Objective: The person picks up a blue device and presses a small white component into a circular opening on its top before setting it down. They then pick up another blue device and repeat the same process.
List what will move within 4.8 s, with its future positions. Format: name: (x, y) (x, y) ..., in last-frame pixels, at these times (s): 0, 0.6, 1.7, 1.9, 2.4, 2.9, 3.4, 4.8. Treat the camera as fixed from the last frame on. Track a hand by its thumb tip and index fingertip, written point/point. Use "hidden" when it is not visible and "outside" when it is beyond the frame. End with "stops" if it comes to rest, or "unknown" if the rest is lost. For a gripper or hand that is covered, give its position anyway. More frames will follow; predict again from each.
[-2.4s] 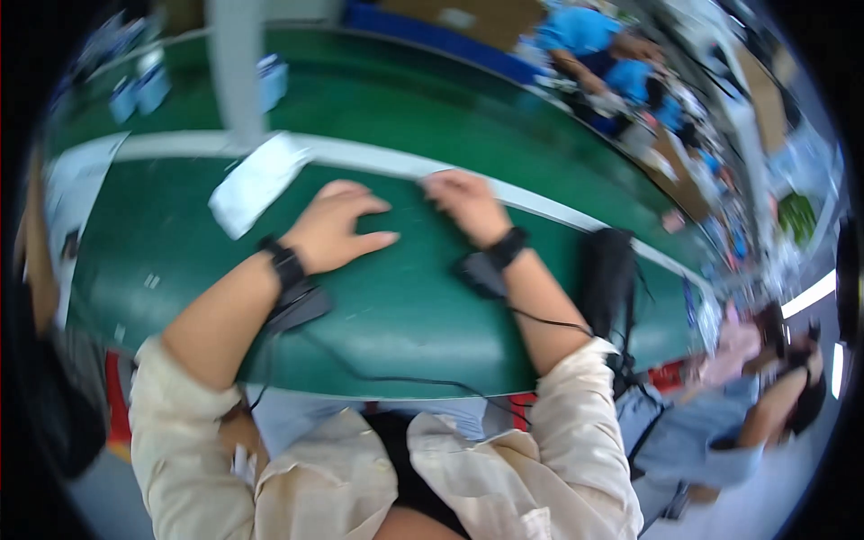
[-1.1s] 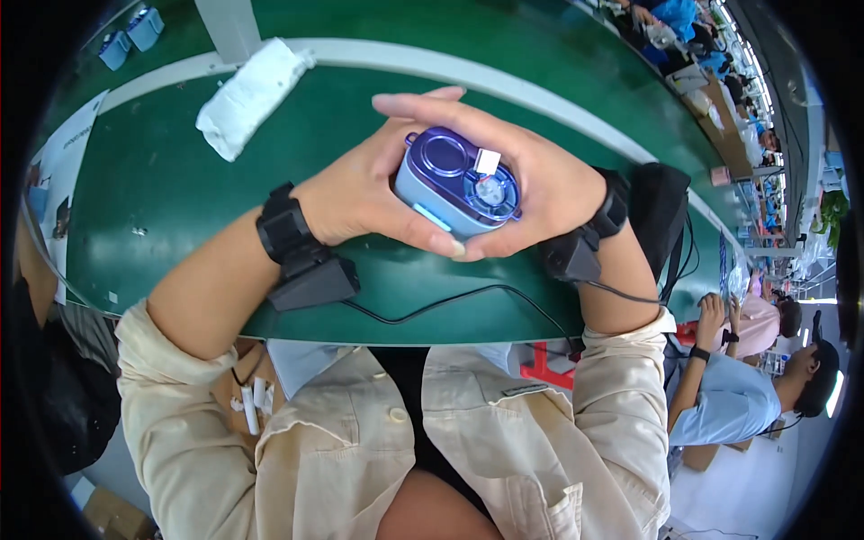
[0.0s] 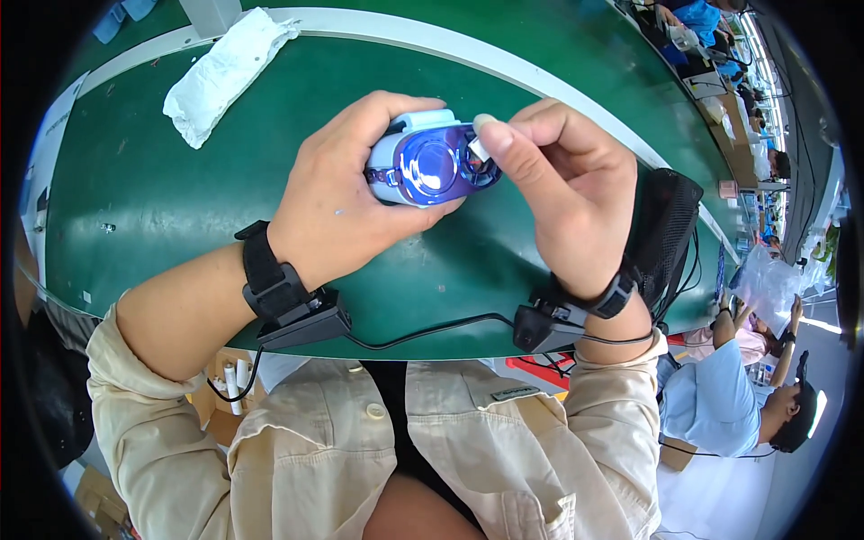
light blue device with purple top: (432, 162) (405, 145) (421, 172) (412, 185) (430, 201) (412, 188) (418, 186) (605, 41)
left hand: (444, 201)/(437, 109) (428, 175)/(408, 92) (442, 201)/(434, 105) (432, 199)/(429, 107) (428, 220)/(449, 117) (434, 208)/(441, 113) (440, 227)/(438, 108) (404, 195)/(394, 87)
right hand: (480, 138)/(493, 150) (464, 129)/(482, 140) (482, 149)/(409, 116) (458, 187)/(397, 148) (497, 138)/(383, 121) (446, 155)/(394, 115) (474, 152)/(394, 98) (623, 34)/(617, 41)

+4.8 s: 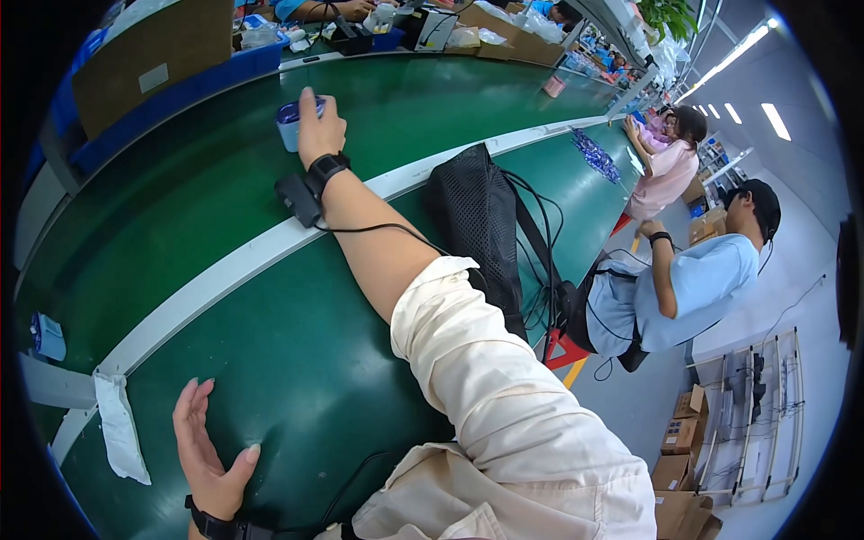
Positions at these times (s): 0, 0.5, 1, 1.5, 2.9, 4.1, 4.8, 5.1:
light blue device with purple top: (298, 123) (312, 124) (318, 136) stops
light blue device with purple top: (47, 337) (47, 337) (47, 337) (47, 337) (47, 337) (47, 337) (100, 295) (245, 425)
left hand: (254, 448)/(192, 379) (257, 446)/(202, 384) (216, 421)/(138, 382) (247, 412)/(175, 350) (128, 253)/(148, 245) (107, 275)/(114, 272) (155, 290)/(162, 247) (277, 473)/(259, 369)
right hand: (305, 98)/(312, 104) (338, 90)/(338, 96) (164, 367)/(130, 340) (200, 417)/(154, 395) (141, 253)/(134, 265) (73, 210)/(76, 168) (126, 281)/(92, 207) (299, 449)/(170, 367)

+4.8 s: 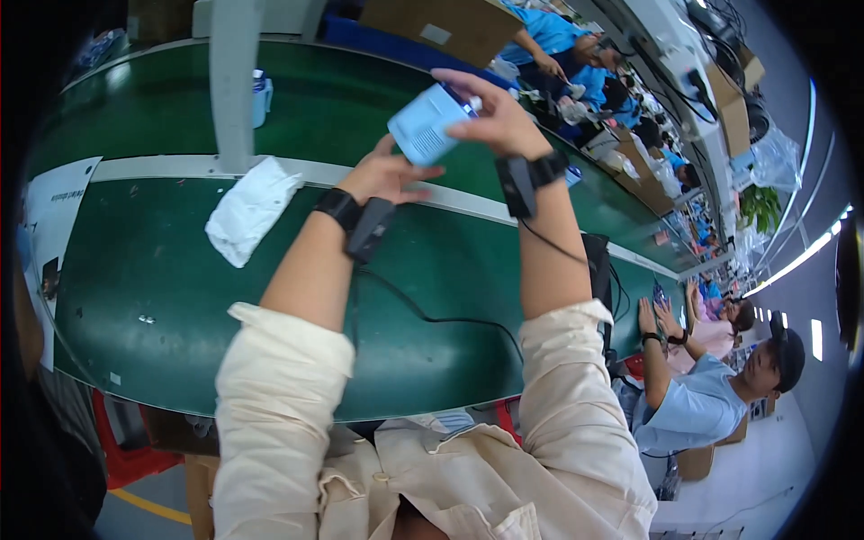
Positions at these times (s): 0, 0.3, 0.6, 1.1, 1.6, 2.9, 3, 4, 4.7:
light blue device with purple top: (432, 123) (496, 270) (444, 242) (446, 249) (437, 244) (437, 238) (436, 238) (440, 248) (445, 246)
left hand: (423, 159)/(429, 143) (473, 306)/(489, 250) (455, 276)/(433, 220) (444, 274)/(430, 212) (430, 259)/(414, 204) (405, 242)/(414, 196) (405, 241)/(413, 195) (441, 274)/(419, 215) (440, 273)/(418, 204)
right hand: (456, 138)/(442, 78) (499, 301)/(473, 198) (500, 245)/(494, 202) (485, 257)/(485, 241) (469, 235)/(469, 230) (458, 238)/(463, 224) (458, 240)/(462, 225) (474, 217)/(416, 208) (477, 212)/(435, 192)

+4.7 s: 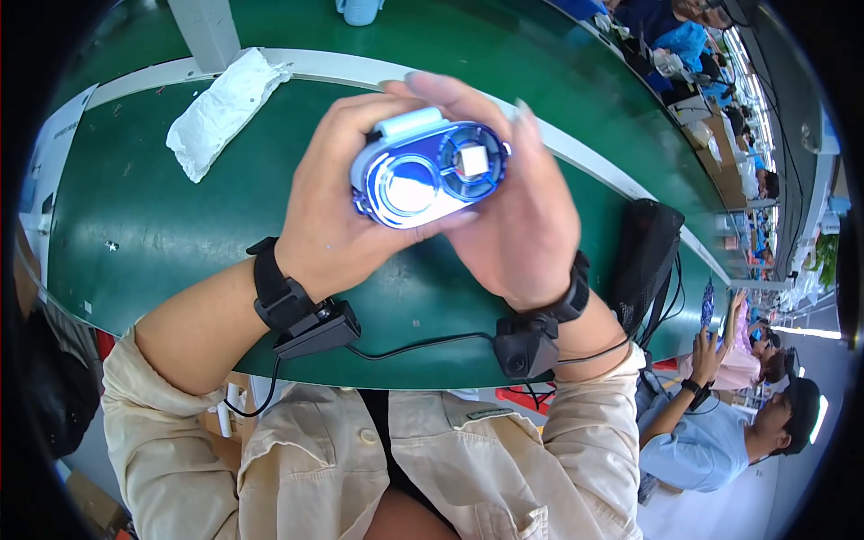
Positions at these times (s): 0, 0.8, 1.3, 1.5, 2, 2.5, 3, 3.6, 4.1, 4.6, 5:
light blue device with purple top: (427, 169) (432, 243) (432, 228) (431, 213) (583, 89) (604, 97) (604, 97) (604, 97) hidden hidden hidden
light blue device with purple top: (359, 11) (359, 11) (359, 11) (359, 11) (359, 11) outside (437, 199) (422, 185) (413, 172) (405, 165) (404, 167)
left hand: (439, 207)/(409, 100) (449, 261)/(448, 164) (453, 275)/(444, 154) (454, 271)/(441, 138) (459, 238)/(415, 90) (447, 188)/(388, 66) (452, 283)/(459, 141) (445, 225)/(427, 111) (429, 196)/(411, 98) (418, 188)/(405, 91) (413, 186)/(405, 89)
right hand: (494, 117)/(429, 79) (479, 219)/(382, 114) (465, 199)/(377, 127) (462, 165)/(394, 116) (614, 71)/(624, 71) (412, 7)/outside (512, 272)/(469, 110) (452, 157)/(467, 156) (459, 128)/(468, 132) (449, 130)/(458, 129) (463, 145)/(458, 124)

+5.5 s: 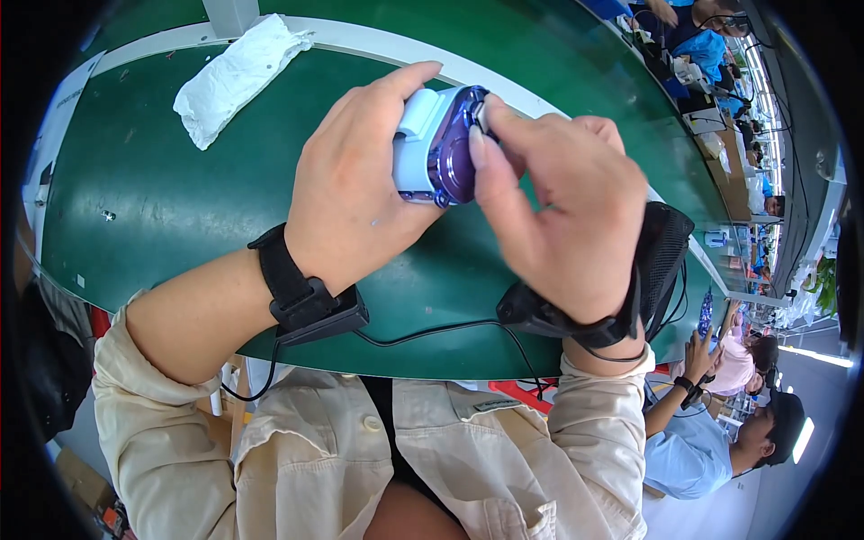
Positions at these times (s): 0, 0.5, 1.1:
light blue device with purple top: (441, 146) (474, 185) (465, 162)
left hand: (443, 174)/(443, 72) (464, 203)/(463, 90) (462, 189)/(450, 94)
right hand: (486, 149)/(492, 126) (512, 123)/(438, 66) (521, 92)/(425, 47)

